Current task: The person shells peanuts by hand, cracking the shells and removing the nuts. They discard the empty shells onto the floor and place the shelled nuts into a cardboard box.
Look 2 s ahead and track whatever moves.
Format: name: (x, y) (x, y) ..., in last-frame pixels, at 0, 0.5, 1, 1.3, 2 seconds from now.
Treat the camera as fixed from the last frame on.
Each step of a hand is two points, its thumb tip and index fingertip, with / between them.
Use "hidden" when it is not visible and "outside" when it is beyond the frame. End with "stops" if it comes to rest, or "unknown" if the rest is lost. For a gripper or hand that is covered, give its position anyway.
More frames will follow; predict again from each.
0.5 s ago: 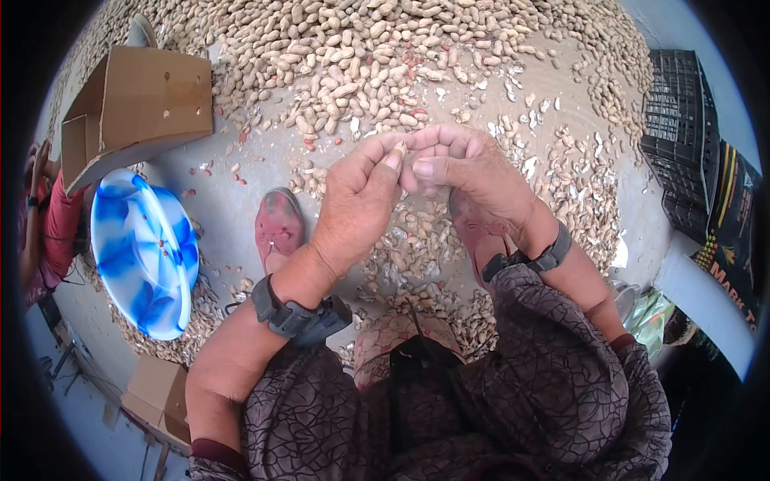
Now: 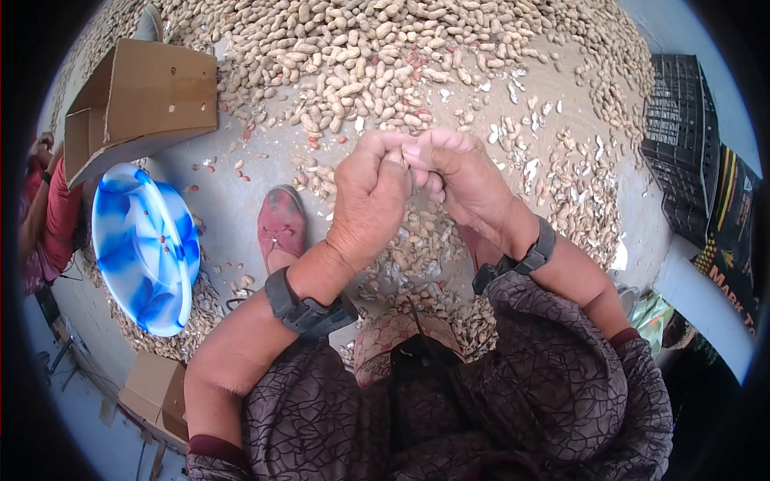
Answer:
peanut pod: (404, 153) (397, 170) (404, 170) (398, 178) (409, 185)
left hand: (399, 152)/(413, 146) (389, 154)/(409, 156) (395, 170)/(413, 159) (396, 179)/(416, 169) (400, 180)/(414, 191)
right hand: (411, 150)/(411, 163) (405, 172)/(405, 173) (424, 168)/(427, 173) (421, 182)/(423, 184) (419, 188)/(424, 189)

